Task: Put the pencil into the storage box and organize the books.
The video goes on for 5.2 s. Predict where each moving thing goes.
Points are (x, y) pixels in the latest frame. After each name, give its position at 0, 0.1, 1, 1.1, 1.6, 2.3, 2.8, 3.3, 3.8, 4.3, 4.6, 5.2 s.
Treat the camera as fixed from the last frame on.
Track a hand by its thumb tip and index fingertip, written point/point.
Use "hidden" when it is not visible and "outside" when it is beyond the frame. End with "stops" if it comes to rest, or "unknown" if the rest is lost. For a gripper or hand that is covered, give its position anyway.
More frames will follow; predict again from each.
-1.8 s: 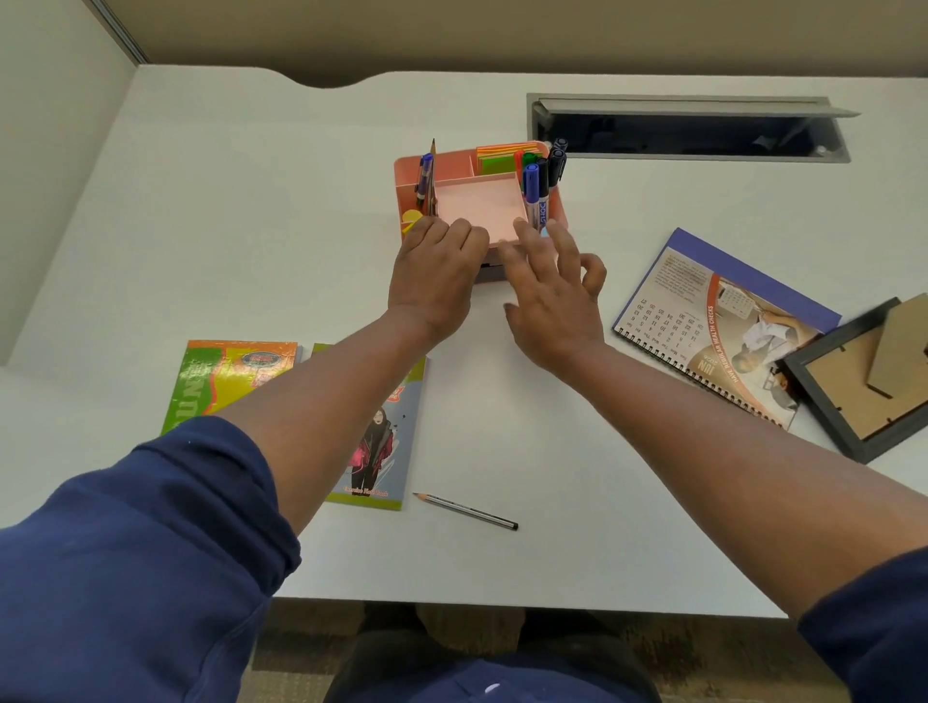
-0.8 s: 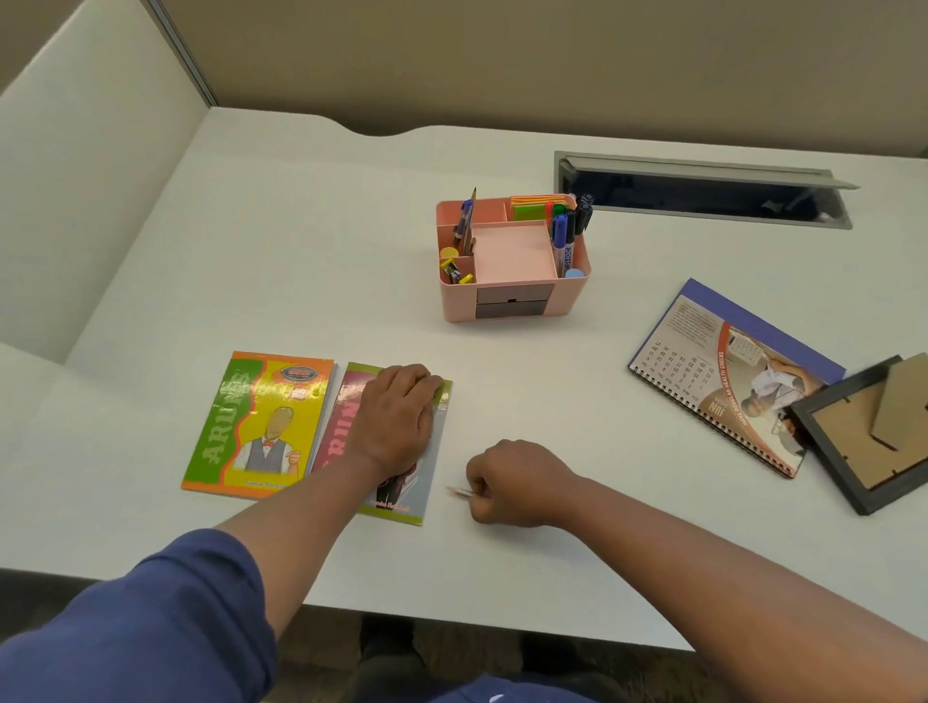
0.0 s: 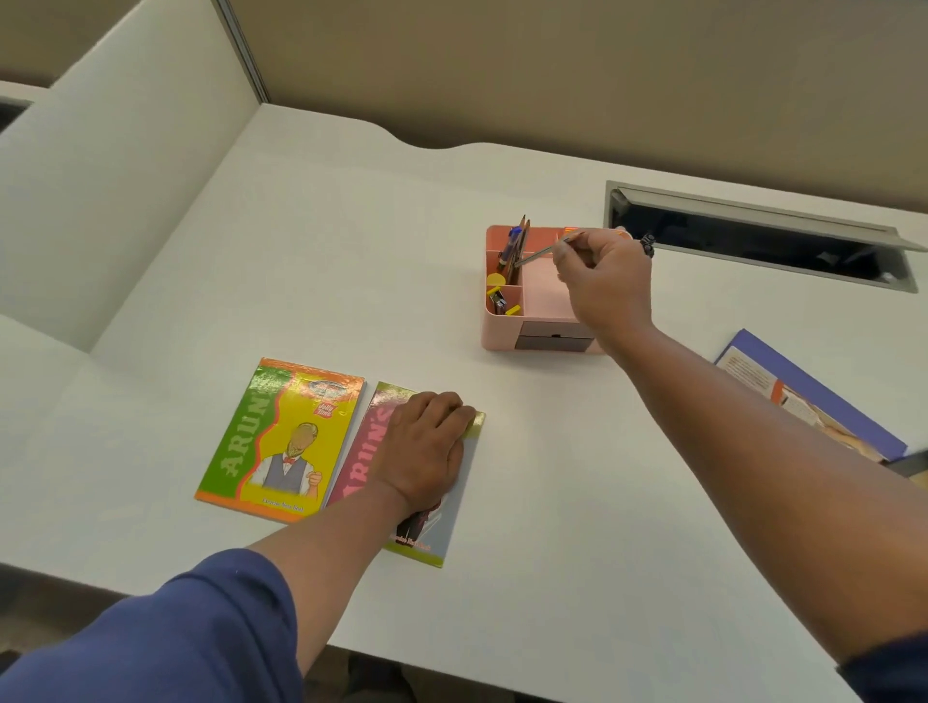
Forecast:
pink storage box: (544, 291) (544, 291) (544, 291) (544, 291) (544, 291) (544, 291) (544, 291) (544, 291) (561, 293) (563, 247) (547, 174) (558, 172)
yellow and green book: (283, 439) (283, 439) (283, 439) (283, 439) (283, 439) (300, 442) (305, 446) (312, 457) (325, 418) stops
left hand: (454, 435)/(466, 416) (454, 436)/(465, 417) (454, 434)/(465, 415) (453, 434)/(464, 417) (451, 435)/(467, 414) (329, 420)/(254, 403) (338, 428)/(247, 395) (369, 409)/(331, 345) (509, 307)/(499, 299) (495, 255)/(517, 246) (478, 178)/(497, 169) (497, 170)/(509, 162)
right hand: (564, 239)/(557, 243) (545, 252)/(542, 254) (544, 344)/(534, 313) (551, 359)/(535, 313) (451, 506)/(465, 438) (456, 511)/(469, 434) (455, 510)/(470, 432) (482, 461)/(498, 406) (660, 321)/(664, 311) (656, 258)/(637, 252) (629, 187)/(611, 187) (628, 188)/(611, 185)

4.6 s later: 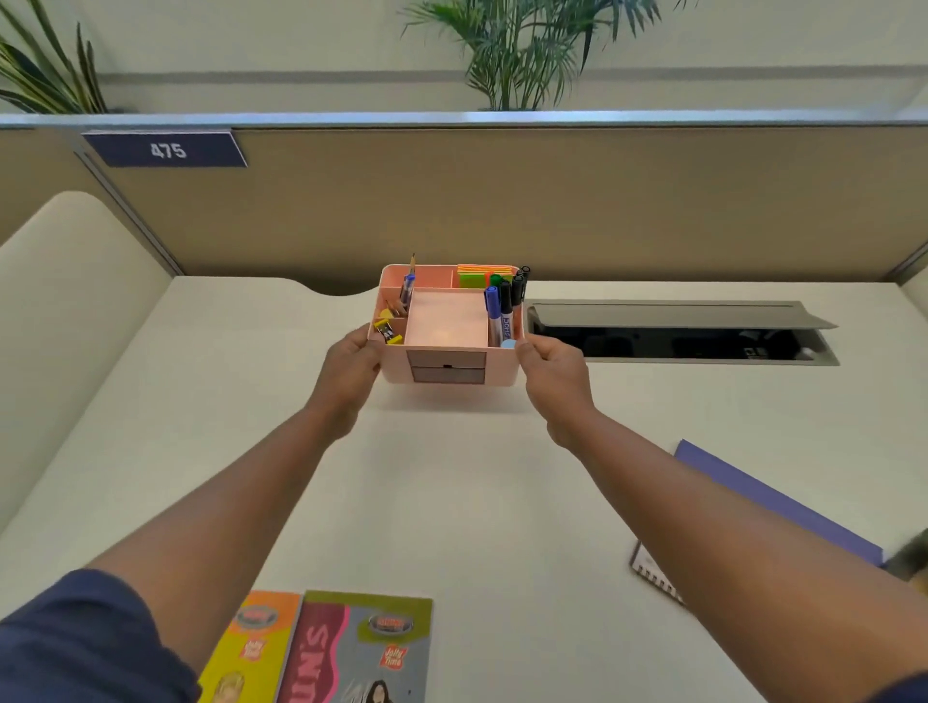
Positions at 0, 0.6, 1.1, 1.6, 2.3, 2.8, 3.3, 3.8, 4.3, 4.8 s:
pink storage box: (448, 326) (466, 312) stops
yellow and green book: (246, 652) (246, 652) (246, 652) (246, 652) (246, 652) (246, 652) (224, 692) (291, 681) outside (449, 644)
pink and grey book: (358, 654) (358, 654) (358, 654) (358, 654) (358, 654) (358, 654) (379, 657) (428, 670) (407, 572) (458, 565)
left hand: (378, 343)/(398, 328) (404, 321)/(416, 309) (407, 320)/(416, 308) (408, 317)/(421, 309) (383, 449)/(381, 416) (297, 643)/(264, 602) outside outside/(265, 694) outside outside
right hand: (527, 336)/(511, 334) (533, 322)/(517, 321) (535, 319)/(525, 319) (536, 320)/(526, 322) (489, 428)/(482, 425) outside/(414, 625) outside/(399, 658) outside/(449, 675) outside (509, 685)/(486, 659)

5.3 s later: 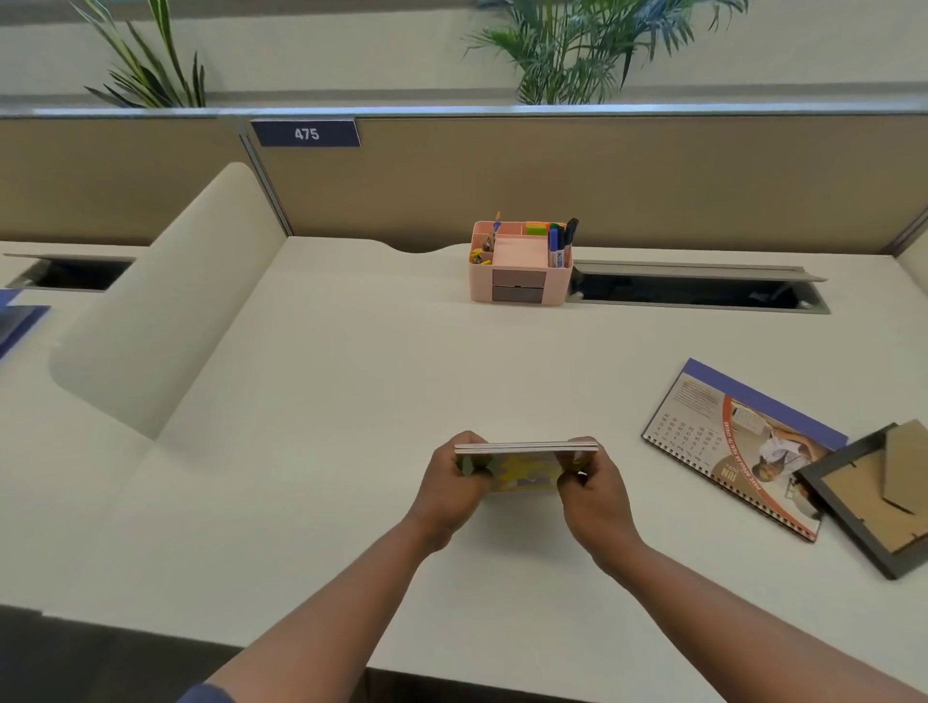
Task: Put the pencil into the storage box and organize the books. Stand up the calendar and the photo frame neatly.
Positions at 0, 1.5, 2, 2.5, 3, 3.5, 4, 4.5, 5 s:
yellow and green book: (525, 464) (430, 353) (406, 306) (413, 270) stops
left hand: (487, 487)/(491, 470) (399, 377)/(399, 365) (380, 320)/(376, 312) (388, 283)/(377, 277) (387, 283)/(383, 283) (380, 289)/(375, 280) (463, 360)/(466, 349) (613, 412)/(605, 401) (672, 416)/(671, 426)
right hand: (571, 488)/(551, 455) (473, 387)/(461, 360) (432, 317)/(424, 309) (437, 295)/(434, 287) (432, 296)/(434, 284) (425, 297)/(434, 285) (494, 368)/(493, 354) (694, 457)/(700, 435) (785, 500)/(806, 494)

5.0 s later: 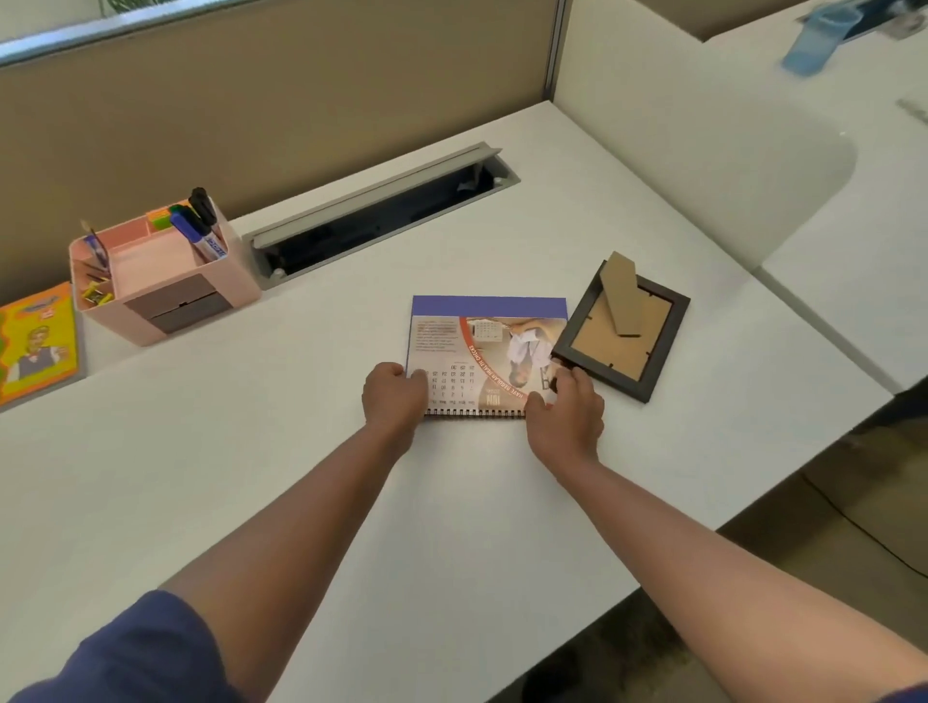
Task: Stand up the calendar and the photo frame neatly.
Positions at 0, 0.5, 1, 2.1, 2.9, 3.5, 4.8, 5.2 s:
spiral desk calendar: (486, 357) (429, 341) (392, 345) (389, 310) (335, 229) (328, 218) stops
left hand: (411, 374)/(413, 385) (333, 339)/(343, 348) (267, 311)/(286, 314) (295, 335)/(326, 321) (268, 274)/(280, 255) (262, 271)/(274, 253) (529, 332)/(534, 320) (617, 326)/(614, 319)
right hand: (537, 396)/(552, 377) (507, 365)/(511, 352) (491, 293)/(495, 298) (485, 275)/(445, 285) (413, 208)/(389, 214) (409, 201)/(385, 205) (626, 328)/(630, 292) (639, 350)/(637, 311)

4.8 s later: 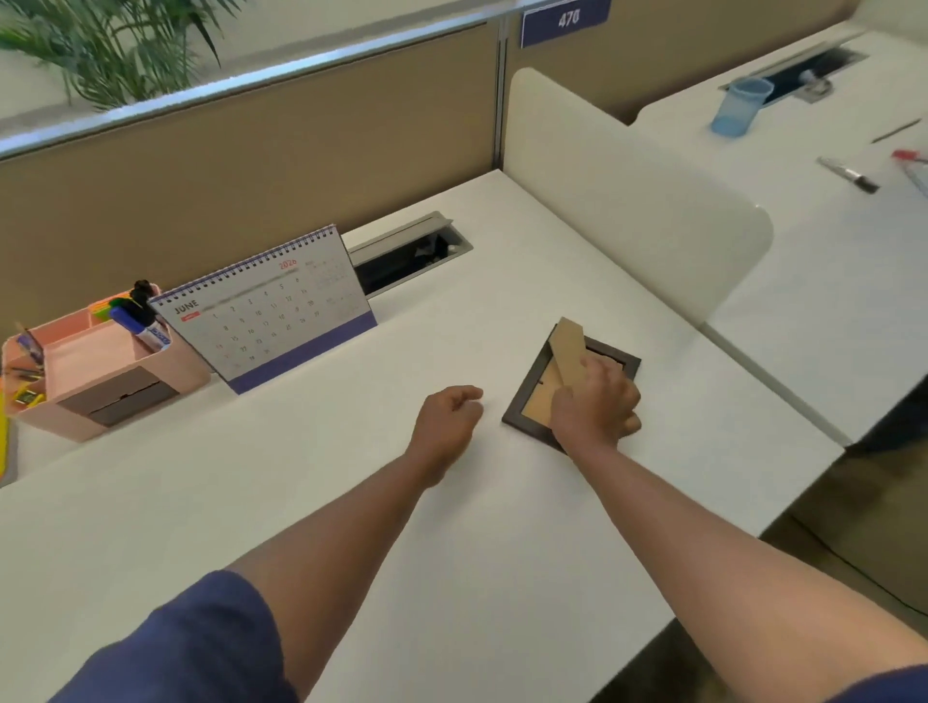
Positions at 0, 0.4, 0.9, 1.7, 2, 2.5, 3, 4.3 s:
black photo frame: (568, 388) (584, 397) (554, 399) (496, 376) (498, 382) (488, 362) (459, 310) (439, 270)
left hand: (480, 409)/(486, 395) (566, 400)/(564, 391) (548, 378)/(556, 376) (490, 316)/(487, 330) (467, 311)/(472, 331) (445, 346)/(450, 342) (415, 362)/(416, 339) (411, 337)/(382, 311)
right hand: (577, 398)/(580, 361) (593, 419)/(588, 379) (608, 441)/(570, 393) (535, 389)/(519, 373) (521, 386)/(514, 369) (505, 368)/(501, 354) (473, 330)/(470, 310) (469, 307)/(488, 285)

